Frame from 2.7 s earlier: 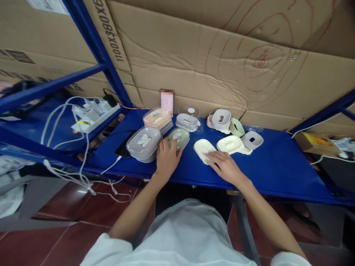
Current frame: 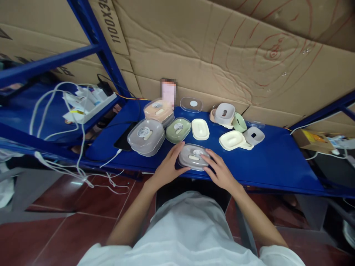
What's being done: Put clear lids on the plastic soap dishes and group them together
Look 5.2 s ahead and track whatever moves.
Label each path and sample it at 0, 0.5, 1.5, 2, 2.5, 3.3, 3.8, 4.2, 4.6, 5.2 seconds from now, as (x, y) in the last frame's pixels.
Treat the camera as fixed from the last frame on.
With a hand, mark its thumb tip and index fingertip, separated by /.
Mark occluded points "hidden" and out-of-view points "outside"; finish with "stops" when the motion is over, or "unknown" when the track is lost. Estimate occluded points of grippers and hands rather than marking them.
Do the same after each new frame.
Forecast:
grey slotted soap dish tray: (194, 157) (193, 157) (183, 128) (179, 121) stops
clear lid with sticker: (194, 155) (193, 156) (183, 125) (179, 118) stops
cream soap dish base: (200, 129) (200, 129) (200, 129) (200, 129) (200, 132) (198, 157) hidden hidden hidden hidden
grey slotted soap dish tray: (225, 112) (225, 112) (225, 112) (225, 112) (225, 112) (204, 143) (199, 155) (200, 155) (198, 155) (195, 155)
clear lid with sticker: hidden hidden hidden hidden hidden (223, 112) (223, 112) (223, 112) (216, 134) (195, 153)
left hand: (189, 168)/(185, 144) (189, 169)/(187, 149) (187, 144)/(176, 130) (185, 144)/(183, 136) (189, 151)/(194, 143) (189, 164)/(194, 152) (189, 164)/(194, 161) (192, 166)/(196, 162) (191, 165)/(193, 153) (190, 164)/(193, 154)
right hand: (206, 169)/(202, 156) (202, 171)/(199, 157) (192, 141)/(189, 125) (193, 131)/(186, 117) (197, 143)/(196, 138) (215, 156)/(209, 151) (208, 169)/(202, 160) (229, 122)/(224, 117) (229, 126)/(221, 126) (202, 155)/(195, 145)

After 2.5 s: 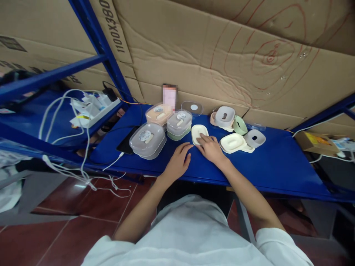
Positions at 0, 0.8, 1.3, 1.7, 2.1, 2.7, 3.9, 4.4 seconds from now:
cream soap dish base: (200, 134) (198, 160) hidden hidden hidden hidden hidden hidden
grey slotted soap dish tray: (225, 115) (204, 146) (199, 157) (200, 157) (198, 158) (195, 158) (190, 160) (187, 157)
clear lid with sticker: hidden (222, 116) (222, 116) (222, 115) (216, 137) (195, 155) (190, 158) (187, 155)
left hand: (189, 154)/(194, 146) (189, 166)/(194, 154) (189, 167)/(195, 164) (192, 169)/(196, 165) (191, 168)/(193, 155) (191, 167)/(193, 157) (186, 170)/(183, 156) (182, 168)/(178, 156)
right hand: (197, 145)/(196, 140) (215, 159)/(209, 153) (208, 171)/(203, 162) (229, 125)/(224, 120) (229, 129)/(221, 129) (202, 158)/(195, 148) (190, 172)/(185, 151) (191, 164)/(186, 145)

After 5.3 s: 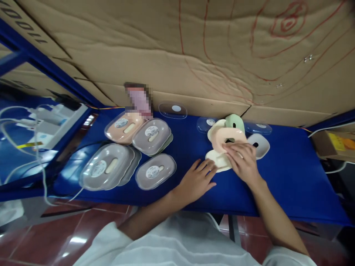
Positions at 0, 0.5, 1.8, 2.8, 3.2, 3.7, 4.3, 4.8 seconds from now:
pink slotted soap dish tray: (229, 140) (200, 163) (198, 160) (193, 172) (196, 172) (196, 177) (178, 180) (146, 172)
clear lid with sticker: (174, 110) (174, 110) (174, 110) (188, 128) (197, 171) (199, 178) (181, 179) (149, 170)
cream soap dish base: (215, 130) (215, 130) (206, 145) stops
left hand: (215, 183)/(218, 169) (191, 178)/(197, 171) (193, 176)/(197, 171) (189, 189)/(193, 184) (185, 189)/(190, 187) (190, 190)/(194, 171) (172, 197)/(170, 182) (151, 199)/(149, 201)
right hand: (229, 154)/(225, 145) (199, 182)/(194, 178) (209, 163)/(199, 154) (195, 126)/(190, 123) (206, 186)/(196, 174) (205, 194)/(194, 187) (195, 191)/(184, 190) (166, 179)/(151, 166)

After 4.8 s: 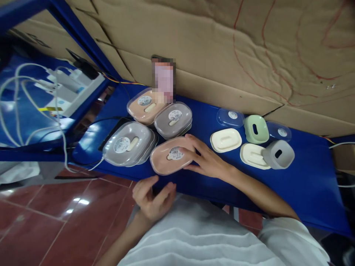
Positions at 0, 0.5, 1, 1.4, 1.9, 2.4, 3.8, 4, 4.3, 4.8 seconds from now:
cream soap dish base: (226, 140) (224, 144) (221, 146) (217, 160) hidden hidden hidden hidden hidden hidden
green slotted soap dish tray: (257, 129) (257, 129) (257, 127) (226, 151) (215, 158) (215, 158) (231, 117) stops
clear lid with sticker: (230, 117) (230, 117) (230, 117) (230, 117) (230, 117) (227, 130) (232, 114) stops
cream soap dish base: (255, 156) (255, 156) (255, 156) (255, 156) (255, 156) (255, 156) (249, 153) (245, 157) (223, 162) hidden
grey slotted soap dish tray: (279, 154) (279, 154) (279, 154) (279, 154) (279, 154) (279, 154) (279, 154) (279, 154) (276, 156) (222, 161)
left hand: (169, 182)/(172, 184) (199, 178)/(206, 166) (205, 174)/(212, 162) (200, 168)/(209, 162) (203, 171)/(212, 164) (206, 168)/(209, 154) (207, 172)/(215, 158) (216, 178)/(226, 165) (210, 174)/(219, 171) (209, 171)/(218, 163)
right hand: (185, 166)/(175, 151) (216, 158)/(216, 141) (255, 136)/(254, 132) (238, 170)/(233, 159) (227, 167)/(220, 157) (225, 140)/(227, 126) (245, 146)/(248, 134) (237, 171)/(232, 156) (280, 174)/(275, 157) (219, 178)/(211, 169)

